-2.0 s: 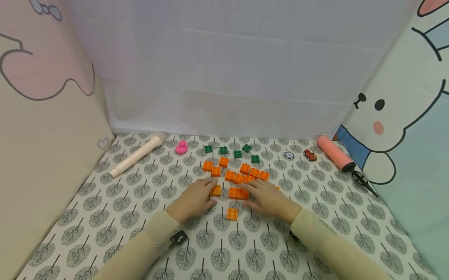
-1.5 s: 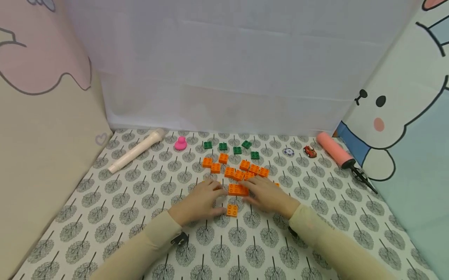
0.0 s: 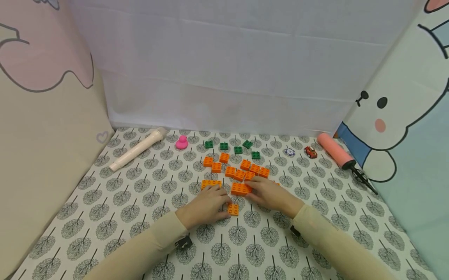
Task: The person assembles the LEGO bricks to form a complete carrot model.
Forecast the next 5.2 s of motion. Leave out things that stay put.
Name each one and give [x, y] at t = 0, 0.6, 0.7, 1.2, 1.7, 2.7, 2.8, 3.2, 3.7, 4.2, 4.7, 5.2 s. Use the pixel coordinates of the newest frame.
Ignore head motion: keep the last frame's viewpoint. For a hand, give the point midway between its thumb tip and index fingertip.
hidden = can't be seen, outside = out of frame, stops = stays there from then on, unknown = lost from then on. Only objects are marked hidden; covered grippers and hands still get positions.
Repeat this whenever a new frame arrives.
long orange brick: [241, 189] [246, 201] [243, 203] [235, 207] stops
right hand: [244, 190] [249, 201] [247, 203] [239, 207] [236, 207] [237, 209] [237, 209] [236, 209] [237, 210] [237, 210] [260, 184] [269, 184]

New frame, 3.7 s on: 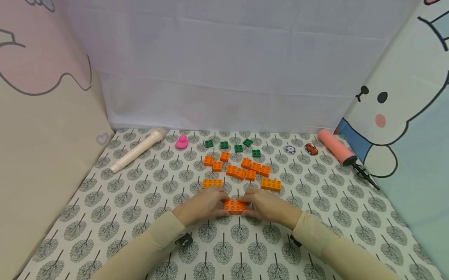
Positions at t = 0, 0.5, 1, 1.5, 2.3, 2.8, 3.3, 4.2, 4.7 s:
long yellow-orange brick: [271, 184] [271, 184] [271, 184] [270, 184] [270, 185] [256, 191] [247, 201] stops
right hand: [238, 209] [238, 209] [261, 182] [270, 182] [269, 186] [257, 192] [248, 202] stops

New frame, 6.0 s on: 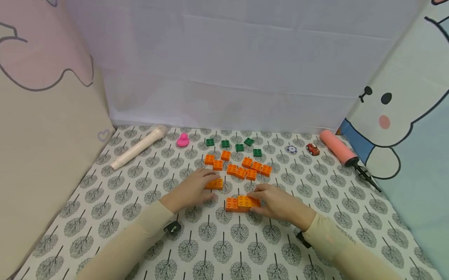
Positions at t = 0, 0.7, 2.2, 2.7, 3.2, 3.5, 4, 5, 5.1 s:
long yellow-orange brick: [215, 184] [214, 184] [227, 200] stops
left hand: [217, 187] [212, 184] [224, 201] stops

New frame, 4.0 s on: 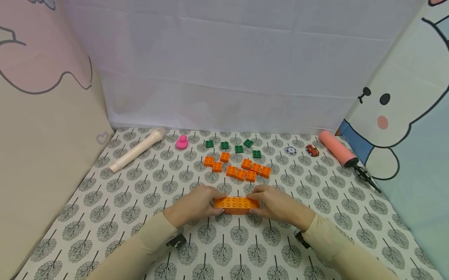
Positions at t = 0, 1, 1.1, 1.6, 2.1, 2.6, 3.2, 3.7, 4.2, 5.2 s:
square orange brick: [266, 171] [266, 171] [265, 171] [267, 171] [262, 186] [257, 199] [255, 200] stops
right hand: [247, 204] [264, 172] [264, 172] [264, 173] [261, 187] [255, 199] [253, 200] [253, 200] [253, 201] [249, 196]

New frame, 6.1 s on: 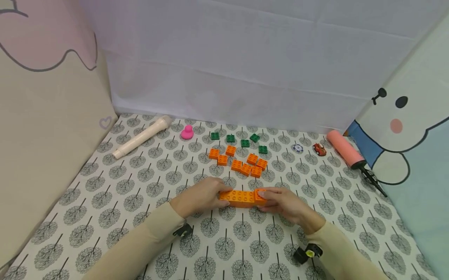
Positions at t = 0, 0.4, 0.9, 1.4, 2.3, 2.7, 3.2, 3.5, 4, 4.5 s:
square orange brick: [262, 164] [262, 164] [262, 164] [262, 164] [264, 165] [253, 186] [252, 193] stops
right hand: [257, 193] [260, 185] [264, 163] [261, 163] [262, 166] [252, 185] [251, 193] stops

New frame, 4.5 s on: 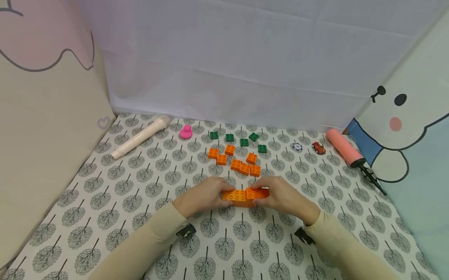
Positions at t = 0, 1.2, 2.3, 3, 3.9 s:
square orange brick: [255, 170] [255, 171] [245, 179] [240, 191] [240, 193]
right hand: [250, 196] [254, 169] [241, 180] [236, 193] [236, 194]

